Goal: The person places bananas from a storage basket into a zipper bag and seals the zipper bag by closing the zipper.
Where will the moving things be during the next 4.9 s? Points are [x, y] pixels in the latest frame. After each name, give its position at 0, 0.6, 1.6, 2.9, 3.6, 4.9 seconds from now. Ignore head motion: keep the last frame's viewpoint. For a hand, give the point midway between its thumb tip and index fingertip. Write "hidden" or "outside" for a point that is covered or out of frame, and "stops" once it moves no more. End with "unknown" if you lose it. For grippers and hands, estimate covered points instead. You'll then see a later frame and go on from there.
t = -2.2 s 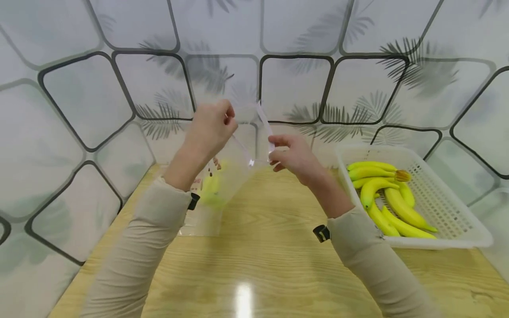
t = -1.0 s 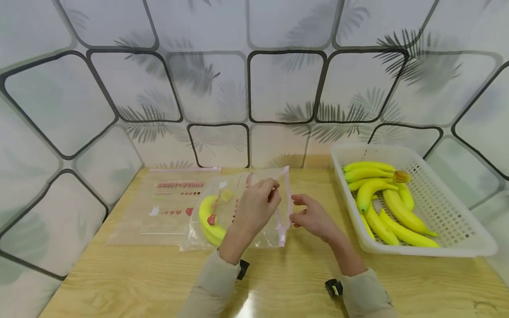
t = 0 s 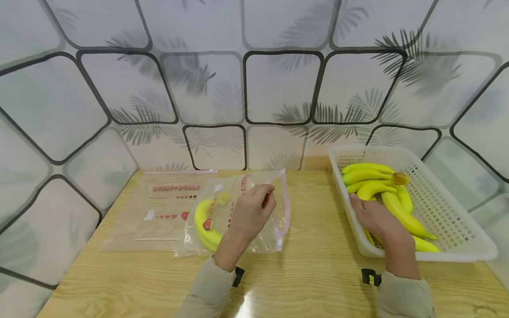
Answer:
curved yellow banana: [369, 188] [369, 188] [360, 198] [286, 196] [278, 196] [274, 196]
right hand: [353, 197] [362, 220] [369, 229] [301, 217] [286, 214] [280, 210]

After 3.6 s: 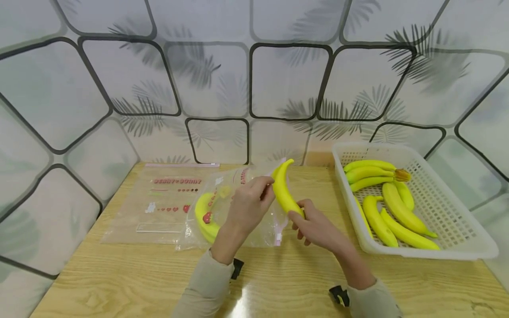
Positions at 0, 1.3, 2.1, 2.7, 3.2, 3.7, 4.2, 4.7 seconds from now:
curved yellow banana: [282, 192] [279, 192] [269, 213] [230, 208] stops
right hand: [290, 210] [284, 206] [283, 207] [282, 209] [287, 209] [311, 196] [373, 205] [378, 226]

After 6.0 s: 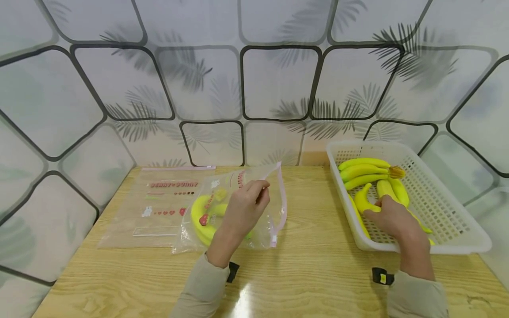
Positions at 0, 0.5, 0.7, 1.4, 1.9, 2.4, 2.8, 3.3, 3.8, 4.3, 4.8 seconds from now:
curved yellow banana: [365, 204] [368, 208] [367, 201] [379, 157] [354, 150] [319, 163] [295, 180] [283, 189] [277, 193] [276, 199] [275, 199]
right hand: [372, 209] [375, 218] [378, 211] [382, 173] [358, 173] [330, 180] [307, 195] [291, 206] [283, 214] [282, 218] [284, 218]

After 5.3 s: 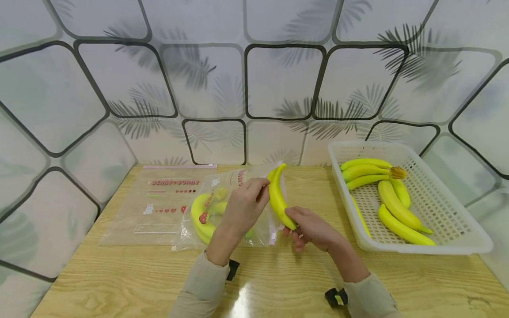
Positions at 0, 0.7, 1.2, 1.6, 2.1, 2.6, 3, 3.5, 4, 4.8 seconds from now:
clear zipper bag with pink zip: [227, 208] [228, 208] [229, 208] [229, 208] [230, 209] [237, 201] [241, 170] [246, 182] [252, 180] [248, 206]
curved yellow banana: [277, 199] [275, 194] [275, 193] [253, 230] [253, 230] hidden hidden hidden hidden hidden
left hand: [269, 186] [269, 186] [269, 187] [269, 187] [271, 190] [251, 158] [217, 124] [221, 141] [225, 131] [264, 168]
right hand: [283, 215] [281, 208] [280, 208] [279, 212] [277, 215] [268, 185] [265, 141] [265, 151] [280, 155] [290, 204]

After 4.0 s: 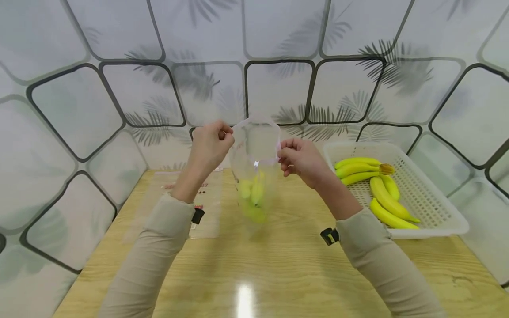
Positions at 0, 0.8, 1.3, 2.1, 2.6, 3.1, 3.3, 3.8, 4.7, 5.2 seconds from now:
clear zipper bag with pink zip: [254, 175] [252, 200] [250, 204] [245, 202] stops
curved yellow banana: [389, 218] [389, 218] [389, 218] [389, 218] [389, 218] [379, 218] [377, 203] [357, 173] [311, 190] [305, 197]
left hand: [230, 133] [264, 165] [282, 185] [276, 183] [274, 183] [273, 182] [274, 182] [271, 180] stops
right hand: [278, 152] [289, 198] [295, 216] [372, 196] unknown

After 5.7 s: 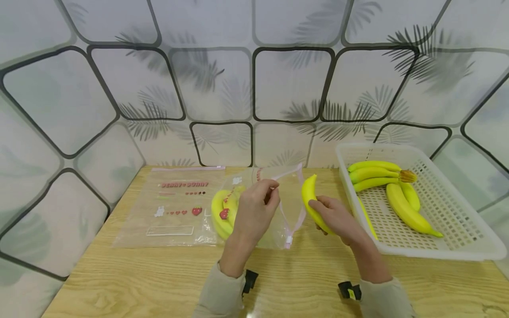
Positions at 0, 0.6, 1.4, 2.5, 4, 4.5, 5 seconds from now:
curved yellow banana: [312, 205] [303, 208] [296, 208] [292, 213] [278, 221] [274, 226] [268, 223]
right hand: [307, 204] [300, 201] [294, 205] [296, 208] [295, 213] [295, 212] [295, 198]

